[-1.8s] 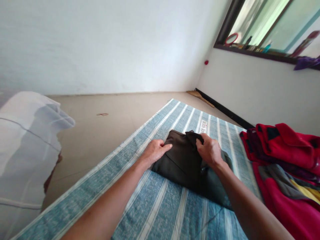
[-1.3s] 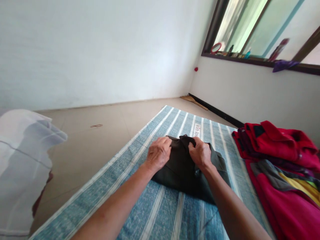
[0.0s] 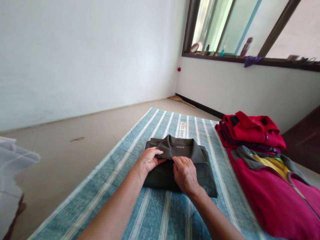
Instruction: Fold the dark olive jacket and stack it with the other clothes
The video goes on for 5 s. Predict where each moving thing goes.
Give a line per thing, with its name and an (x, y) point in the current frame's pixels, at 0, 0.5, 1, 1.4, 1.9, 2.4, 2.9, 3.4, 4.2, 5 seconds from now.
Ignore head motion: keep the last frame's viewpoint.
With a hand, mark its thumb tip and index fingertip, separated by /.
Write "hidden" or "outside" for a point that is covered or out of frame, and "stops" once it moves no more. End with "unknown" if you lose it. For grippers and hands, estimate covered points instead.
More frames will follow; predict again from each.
left hand: (164, 153)/(163, 147) (159, 150)/(154, 143) (156, 146)/(148, 141) (150, 141)/(148, 137) (152, 147)/(154, 141) (143, 155)/(145, 154) (141, 172)/(142, 170) (142, 173)/(143, 173) (141, 175)/(141, 175) (139, 171)/(139, 174)
right hand: (176, 163)/(172, 161) (202, 158)/(199, 155) (206, 157)/(209, 164) (207, 157)/(208, 160) unknown

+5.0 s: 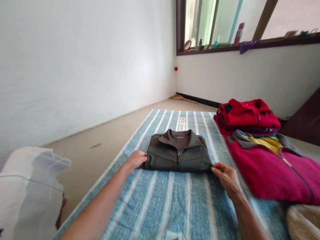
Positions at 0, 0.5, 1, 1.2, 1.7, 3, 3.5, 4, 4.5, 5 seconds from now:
left hand: (146, 160)/(146, 162) (145, 158)/(145, 161) (157, 158)/(158, 151) (156, 158)/(156, 151) (142, 162)/(145, 156) (144, 154)/(145, 156) (167, 153)/(169, 149) (165, 153)/(167, 150) (174, 144)/(173, 145) (169, 135)/(169, 129)
right hand: (211, 167)/(212, 170) (214, 168)/(213, 163) (195, 168)/(198, 158) (194, 169)/(199, 159) (196, 169)/(197, 160) (191, 157)/(189, 153) (191, 156)/(189, 154) (191, 156)/(188, 154) (191, 156)/(189, 154) (189, 145)/(188, 145)

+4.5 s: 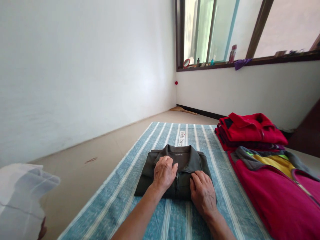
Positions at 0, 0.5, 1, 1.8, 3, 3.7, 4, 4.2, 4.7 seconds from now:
left hand: (174, 163)/(172, 165) (169, 151)/(169, 144) (168, 150)/(170, 145) (168, 148)/(170, 149) (170, 151)/(169, 150) (170, 148)/(168, 151) (170, 148)/(172, 148) stops
right hand: (193, 179)/(190, 176) (190, 165)/(189, 165) (191, 151)/(188, 148) (192, 149)/(190, 150) (178, 153)/(179, 151) (175, 150)/(176, 149) (175, 149)/(176, 149) (175, 149)/(178, 149) (187, 152)/(186, 149)

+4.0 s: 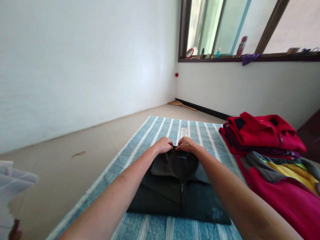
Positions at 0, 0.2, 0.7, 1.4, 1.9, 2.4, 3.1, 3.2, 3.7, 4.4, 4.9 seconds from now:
left hand: (171, 149)/(173, 149) (170, 149)/(173, 149) (169, 148)/(172, 149) (169, 149)/(171, 147) (168, 146)/(169, 144) (194, 154)/(196, 156) (169, 168)/(176, 164) (163, 175)/(171, 168) (161, 175)/(163, 176) (163, 177)/(165, 180) (170, 178)/(168, 182)
right hand: (177, 150)/(178, 150) (177, 150)/(180, 150) (190, 154)/(189, 150) (195, 150)/(194, 148) (194, 146)/(196, 150) (204, 158)/(201, 156) (202, 172)/(200, 169) (202, 176)/(198, 175) (175, 178)/(173, 178) (179, 178)/(177, 182) (179, 176)/(175, 174)

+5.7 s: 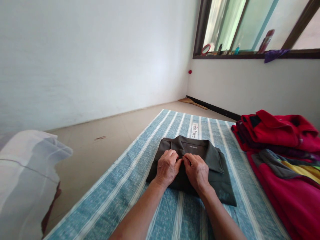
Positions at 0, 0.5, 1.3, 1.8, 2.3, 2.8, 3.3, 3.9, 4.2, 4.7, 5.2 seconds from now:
left hand: (180, 158)/(178, 161) (180, 158)/(178, 160) (181, 151)/(184, 153) (181, 154)/(184, 156) (180, 153)/(184, 155) (179, 152)/(183, 153) (179, 152)/(184, 154) (175, 151)/(173, 146) (177, 150)/(173, 149) (176, 151)/(176, 147) (176, 151)/(176, 145)
right hand: (186, 158)/(185, 159) (188, 158)/(187, 154) (188, 159)/(189, 147) (189, 159)/(189, 147) (186, 156)/(186, 157) (186, 157)/(187, 159) (187, 158)/(187, 162) (187, 157)/(187, 162) (187, 157)/(186, 160) stops

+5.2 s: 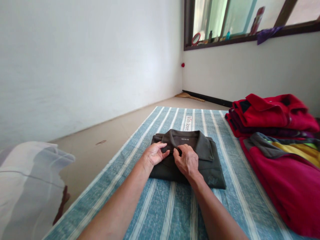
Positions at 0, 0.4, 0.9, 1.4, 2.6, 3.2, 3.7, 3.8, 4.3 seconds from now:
right hand: (177, 149)/(176, 152) (177, 149)/(177, 151) (177, 149)/(177, 152) (172, 143)/(176, 151) stops

